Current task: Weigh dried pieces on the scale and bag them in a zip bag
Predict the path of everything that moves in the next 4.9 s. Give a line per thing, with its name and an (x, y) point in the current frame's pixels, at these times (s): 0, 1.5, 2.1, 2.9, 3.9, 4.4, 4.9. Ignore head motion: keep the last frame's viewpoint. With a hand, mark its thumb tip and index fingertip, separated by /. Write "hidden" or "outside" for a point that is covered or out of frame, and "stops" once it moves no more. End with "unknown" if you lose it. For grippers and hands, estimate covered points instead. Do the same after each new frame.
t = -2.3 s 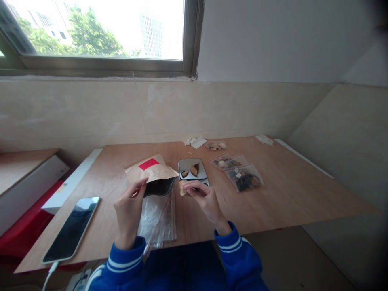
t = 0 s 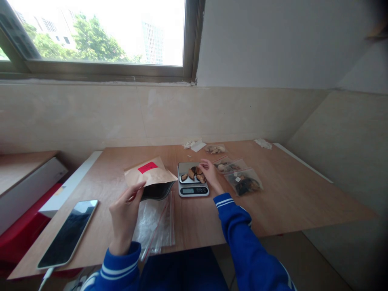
curled dark dried peel pieces: hidden hidden hidden hidden (185, 169) (189, 161) hidden
left hand: (144, 188)/(144, 183) (148, 196)/(149, 191) (147, 194)/(148, 188) (147, 191)/(147, 185) (144, 184)/(144, 179) stops
right hand: (199, 165)/(200, 161) (141, 187)/(142, 180) (147, 186)/(142, 175) (154, 195)/(149, 192) (188, 169)/(184, 169) (192, 160)/(189, 158) unknown

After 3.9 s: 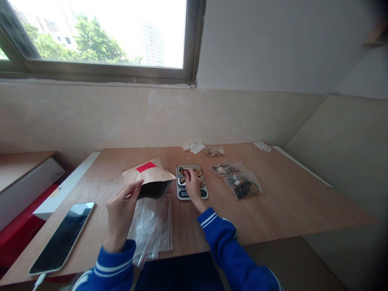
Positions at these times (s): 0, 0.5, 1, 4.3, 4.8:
curled dark dried peel pieces: (184, 171) (188, 164) hidden (185, 169) (185, 169)
left hand: (142, 186)/(142, 181) (140, 187)/(140, 182) (140, 188)/(140, 182) (150, 197)/(151, 192) (148, 198)/(150, 192)
right hand: (187, 171)/(183, 171) (191, 162)/(188, 160) unknown

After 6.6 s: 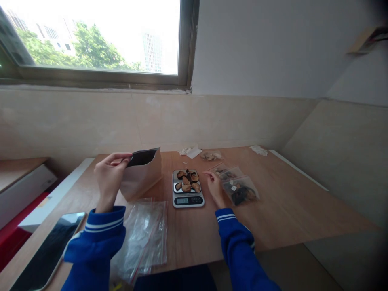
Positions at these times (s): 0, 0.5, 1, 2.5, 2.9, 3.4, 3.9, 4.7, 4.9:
brown paper pouch with red label: (142, 173) (135, 168) stops
clear zip bag: (145, 234) (145, 234) (146, 231) (167, 193) (164, 193) (165, 192) (165, 191) (159, 189) (159, 187)
handful of brown dried peel pieces: (195, 185) (195, 185) (195, 185) (195, 184) (197, 183) (198, 178) (174, 187) (164, 195) (164, 194)
left hand: (130, 158)/(130, 154) (121, 175)/(111, 170) (159, 224)/(154, 227) (164, 184)/(161, 193) (157, 183)/(155, 192) (162, 183)/(162, 191) (163, 186)/(165, 193) (153, 187)/(154, 195) (153, 186)/(155, 194)
right hand: (209, 177)/(204, 174) (216, 181)/(209, 179) (216, 182)/(210, 180) (195, 184)/(194, 178) (196, 184)/(192, 177) (196, 173)/(193, 171) (170, 185)/(169, 188) (200, 172)/(193, 167) (199, 174)/(194, 168)

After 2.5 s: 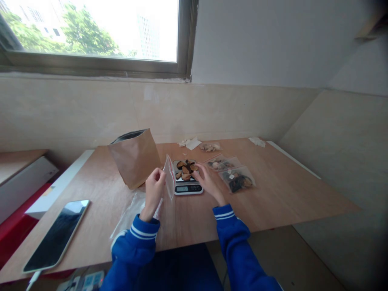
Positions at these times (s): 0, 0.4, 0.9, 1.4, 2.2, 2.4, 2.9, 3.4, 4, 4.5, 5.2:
clear zip bag: (168, 179) (164, 180) (165, 180) (166, 179) (160, 177) (160, 176) (160, 176) (162, 176) (161, 179) (161, 176) (161, 176)
handful of brown dried peel pieces: (194, 173) (196, 172) (198, 167) (174, 176) (165, 184) (164, 183) (164, 183) hidden hidden hidden hidden
small dark dried peel piece: hidden hidden hidden (196, 160) (195, 160) (195, 160) (194, 159) (197, 158) (161, 169) hidden hidden
left hand: (164, 173)/(161, 181) (157, 172)/(156, 180) (162, 172)/(162, 180) (163, 175)/(165, 182) (153, 176)/(154, 183) stops
right hand: (194, 173)/(193, 167) (195, 173)/(191, 167) (195, 163)/(192, 161) (170, 174)/(169, 177) (199, 162)/(192, 158) (198, 164)/(193, 158) (199, 158)/(195, 156) (197, 159)/(194, 157) (161, 172)/(157, 168) (174, 176)/(177, 164) (188, 166)/(185, 162)

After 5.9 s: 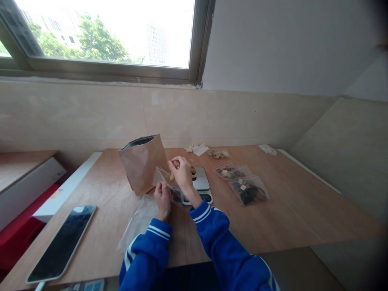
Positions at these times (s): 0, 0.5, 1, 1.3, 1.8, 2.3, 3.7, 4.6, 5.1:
clear zip bag: (169, 186) (170, 187) (166, 184) (165, 183) (168, 183) (170, 185) (184, 191) (194, 205) (195, 207)
bunch of tan dried peel pieces: (174, 169) (171, 170) (168, 178) (167, 182) (170, 184) (172, 187) (188, 197) (194, 208) (195, 209)
curled dark dried peel pieces: (193, 172) (193, 172) (193, 172) (192, 172) (191, 171) (175, 170) hidden hidden hidden
left hand: (165, 182)/(166, 189) (165, 182)/(167, 189) (162, 183)/(165, 190) (158, 183)/(161, 189) (161, 182)/(163, 190) (163, 182)/(166, 190) (171, 184)/(174, 187) (177, 188)/(185, 195) (180, 191)/(181, 189)
right hand: (170, 162)/(171, 163) (161, 167)/(165, 170) (162, 173)/(160, 169) (181, 165)/(175, 164) (192, 171)/(189, 169) (173, 168)/(171, 170) (192, 181)/(186, 182) (212, 191)/(207, 203) (210, 193)/(207, 195)

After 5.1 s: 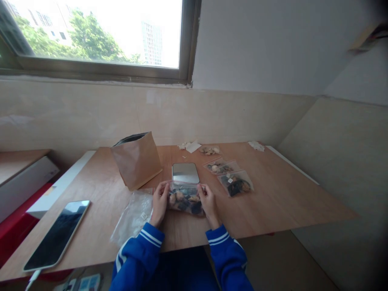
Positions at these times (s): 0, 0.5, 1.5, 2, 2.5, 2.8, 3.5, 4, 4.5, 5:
left hand: (170, 184)/(172, 183) (167, 184)/(169, 187) (173, 188)/(173, 188) (173, 188)/(172, 190) (176, 189)/(176, 188) (176, 189)/(175, 188) (177, 190)/(177, 189) (178, 191)/(177, 191) (180, 193)/(180, 192) (183, 194)/(182, 194)
right hand: (199, 186)/(197, 189) (203, 185)/(199, 185) (201, 187)/(199, 186) (202, 186)/(199, 186) (197, 187)/(196, 186) (198, 187)/(196, 186) (197, 188)/(196, 187) (194, 189)/(193, 189) (192, 192)/(191, 192) (188, 195)/(187, 195)

